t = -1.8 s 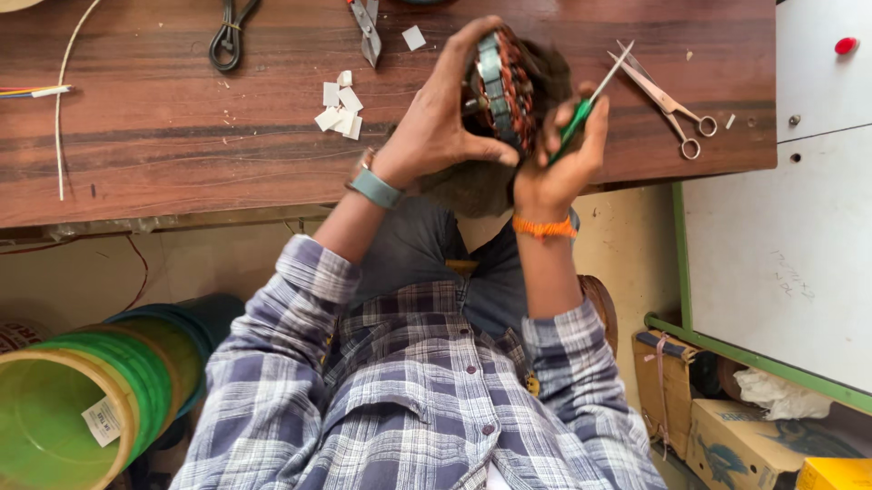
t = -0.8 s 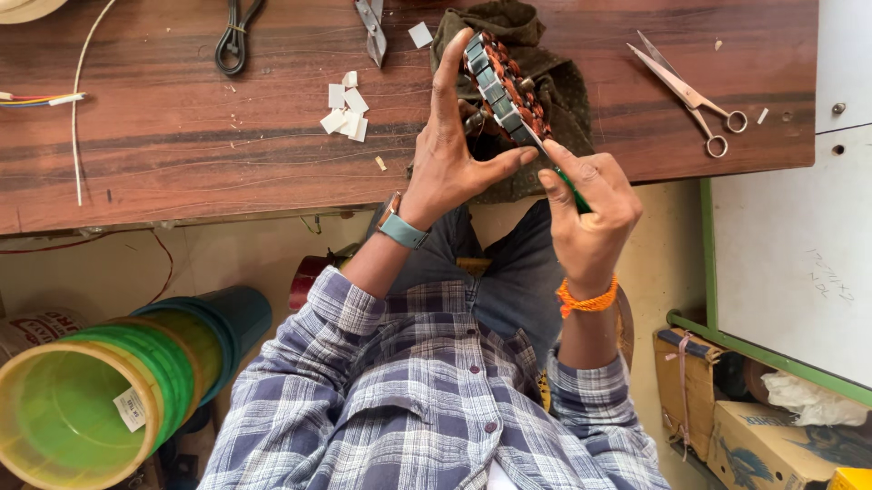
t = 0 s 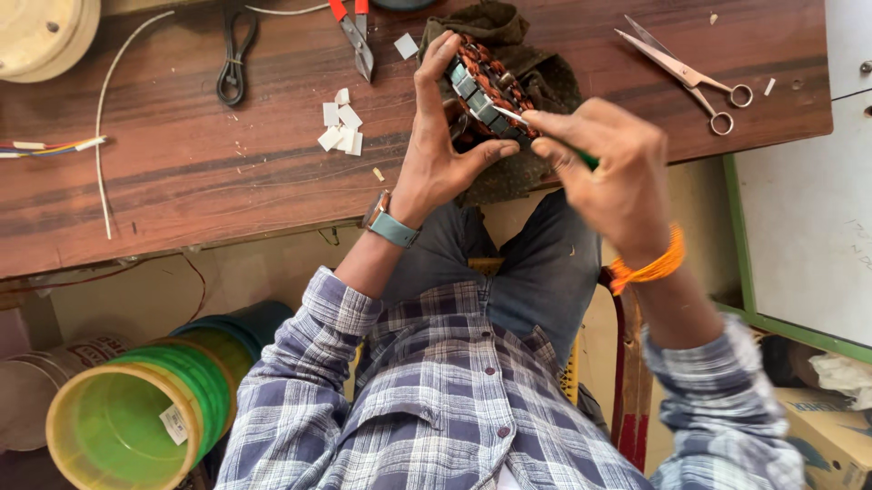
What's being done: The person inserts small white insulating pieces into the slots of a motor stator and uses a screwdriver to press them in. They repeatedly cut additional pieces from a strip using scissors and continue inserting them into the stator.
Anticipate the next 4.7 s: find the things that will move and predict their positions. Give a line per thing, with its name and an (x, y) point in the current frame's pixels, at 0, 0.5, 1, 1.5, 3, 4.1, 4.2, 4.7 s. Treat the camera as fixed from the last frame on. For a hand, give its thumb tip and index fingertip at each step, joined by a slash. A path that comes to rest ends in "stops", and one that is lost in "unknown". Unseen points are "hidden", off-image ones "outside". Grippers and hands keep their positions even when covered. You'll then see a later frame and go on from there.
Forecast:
motor stator with copper windings: (489, 90) (497, 91) (502, 99) (506, 65) (492, 28) (475, 47) (465, 74) (465, 74)
green-handled screwdriver: (556, 139) (570, 187) (632, 101) (613, 56) (611, 46) stops
left hand: (517, 150)/(448, 43) (517, 152)/(451, 44) (491, 112)/(492, 69) (506, 87)/(498, 45) (492, 82)/(525, 32) (424, 114)/(412, 77) (359, 132)/(346, 106) (332, 138)/(318, 126)
right hand: (531, 142)/(530, 107) (562, 186)/(565, 159) (630, 108)/(637, 73) (616, 76)/(607, 57) (543, 77)/(528, 74) (545, 88)/(547, 66) (552, 90)/(554, 70) (569, 86)/(562, 64)

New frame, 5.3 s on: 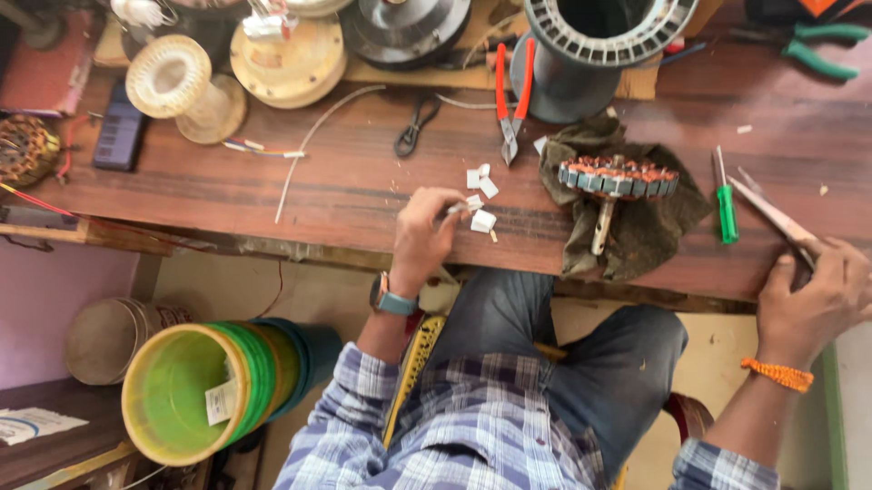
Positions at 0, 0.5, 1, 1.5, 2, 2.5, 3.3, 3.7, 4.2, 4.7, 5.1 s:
steel scissors: (786, 227) (780, 220) (793, 255) (682, 364) (576, 355) (582, 355) (712, 380) (676, 355) (648, 344) (690, 350) (601, 340)
small white insulating piece: (456, 208) (442, 248) (480, 275) (566, 300) (576, 322) (583, 324) (576, 297) (574, 355) (565, 339) (565, 321) (565, 305)
left hand: (465, 210)/(459, 199) (453, 241)/(457, 239) (477, 273)/(484, 256) (564, 289)/(565, 286) (578, 307)/(579, 307) (586, 310)/(589, 308) (583, 290)/(597, 286) (572, 350)/(575, 338) (567, 341)/(571, 338) (584, 332)/(610, 327) (572, 299)/(574, 289)
right hand: (788, 253)/(800, 247) (794, 245)/(817, 228) (808, 309)/(844, 275) (616, 403)/(619, 355) (549, 431)/(536, 367) (554, 438)/(542, 358) (618, 412)/(614, 365) (588, 359)/(603, 331) (577, 352)/(594, 334) (596, 318)/(612, 313) (556, 384)/(552, 345)

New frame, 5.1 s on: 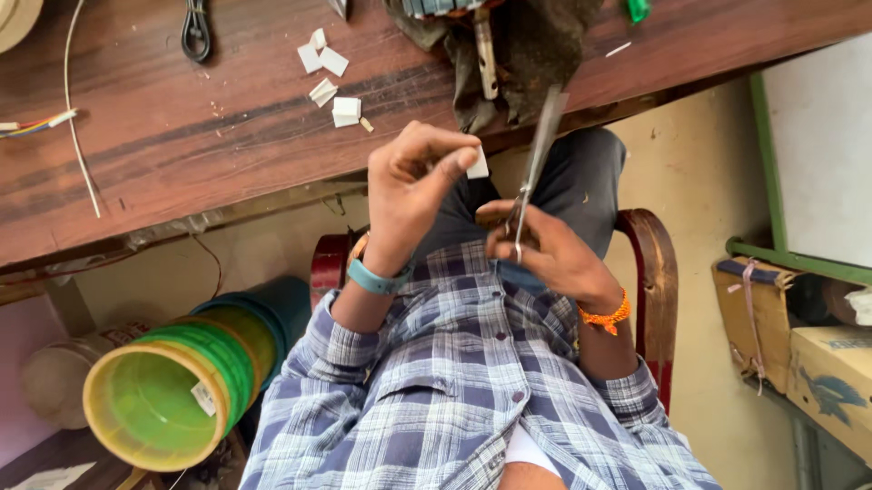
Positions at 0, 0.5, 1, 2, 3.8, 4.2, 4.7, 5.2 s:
steel scissors: (530, 184) (482, 207) (487, 203) (491, 216) (654, 7) outside stops
small white insulating piece: (476, 163) (465, 165) (468, 165) (479, 151) (454, 174) (489, 184) (499, 183) (478, 176)
left hand: (476, 155)/(475, 142) (462, 151)/(460, 150) (463, 145)/(462, 147) (465, 147)/(473, 140) (441, 176)/(448, 173) (478, 186)/(479, 184) (491, 180)/(496, 183) (474, 175)/(469, 171)
right hand: (494, 251)/(483, 211) (496, 298)/(469, 239) (502, 290)/(488, 255) (493, 296)/(485, 242) outside (500, 187)/(501, 173) (506, 186)/(509, 177) (488, 172)/(489, 166)

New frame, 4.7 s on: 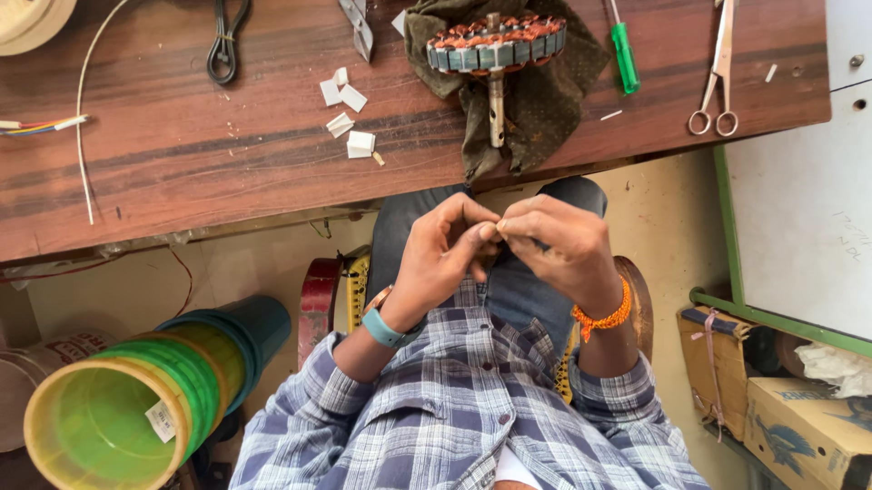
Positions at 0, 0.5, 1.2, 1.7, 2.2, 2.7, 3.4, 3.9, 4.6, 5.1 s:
small white insulating piece: (497, 227) (480, 220) (520, 217) (503, 229) (504, 215) hidden hidden (536, 216) (535, 225) (519, 234)
left hand: (490, 224)/(493, 226) (477, 219)/(473, 215) (507, 222)/(515, 205) (491, 225)/(495, 217) (497, 210)/(495, 206) (502, 225)/(505, 218) (529, 242)/(527, 232) (518, 216)/(520, 209) (518, 235)/(526, 217) (508, 256)/(509, 246)
right hand: (504, 230)/(508, 223) (488, 216)/(489, 210) (526, 210)/(533, 201) (504, 227)/(519, 225) (510, 217)/(520, 211) (531, 212)/(548, 212) (543, 258)/(540, 246) (535, 213)/(547, 205) (532, 226)/(550, 209) (528, 240)/(521, 236)

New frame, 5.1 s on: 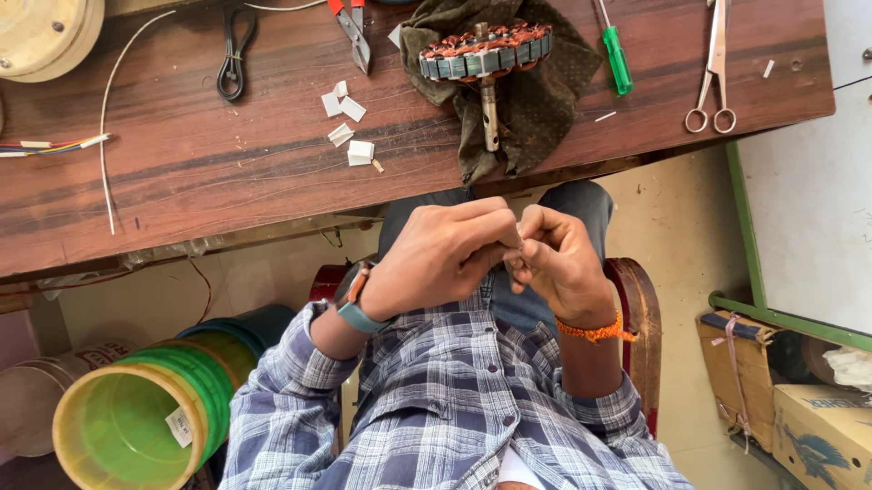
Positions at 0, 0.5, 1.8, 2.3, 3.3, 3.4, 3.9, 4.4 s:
motor stator with copper windings: (485, 53) (497, 50) (514, 67) (515, 66) (532, 79) (533, 76) (545, 78) (559, 75)
small white insulating piece: (520, 234) (611, 186) (546, 74) (542, 70) (556, 85) (554, 85) (564, 87) (578, 82)
left hand: (509, 256)/(510, 245) (499, 94)/(521, 16) (520, 92)/(528, 31) (525, 87)/(538, 32) (535, 100)/(542, 64) (540, 95)/(546, 56) (556, 99)/(555, 58) (568, 99)/(549, 72)
right hand: (531, 240)/(524, 237) (619, 192)/(614, 179) (552, 69)/(557, 58) (551, 67)/(559, 60) (563, 86)/(575, 73) (561, 89)/(569, 76) (578, 100)/(571, 83) (594, 90)/(589, 76)

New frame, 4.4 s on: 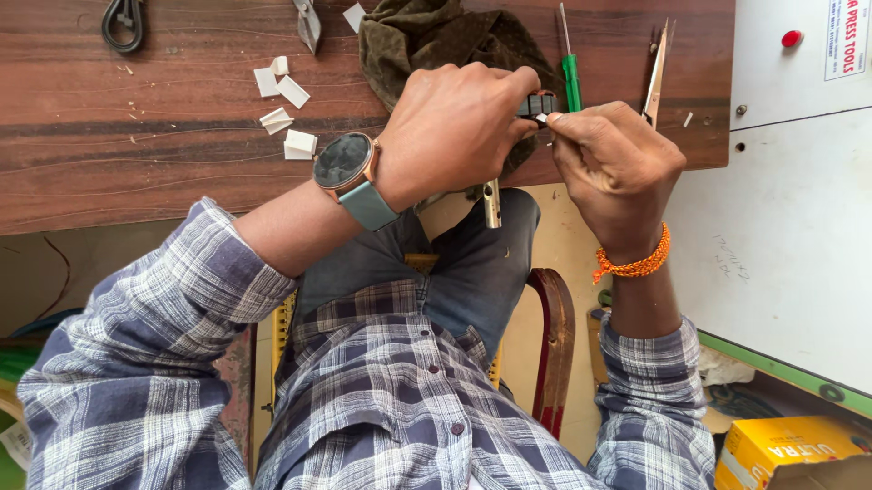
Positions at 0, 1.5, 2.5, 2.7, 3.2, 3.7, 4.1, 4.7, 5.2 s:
motor stator with copper windings: (525, 106) (480, 146) (472, 154) (470, 152) (460, 151) (444, 101) (485, 121) (486, 132) (501, 145)
green-handled screwdriver: (570, 64) (570, 64) (570, 64) (570, 64) (570, 64) (570, 64) (586, 54) (562, 197) (550, 164)
small white insulating piece: (542, 118) (498, 160) (477, 172) (475, 164) hidden hidden hidden hidden hidden
left hand: (529, 131)/(513, 99) (481, 180)/(492, 120) (468, 178)/(455, 141) (469, 172)/(452, 137) (459, 183)/(418, 119) (455, 135)/(419, 92) (457, 138)/(470, 84) (485, 158)/(485, 107) (509, 174)/(513, 118)
right hand: (555, 128)/(555, 116) (485, 165)/(513, 114) (471, 178)/(488, 148) (471, 172)/(485, 139) (463, 187)/(496, 156) (522, 140)/(517, 131) (586, 41)/(601, 23) (553, 204)/(565, 168) (575, 186)/(563, 155)

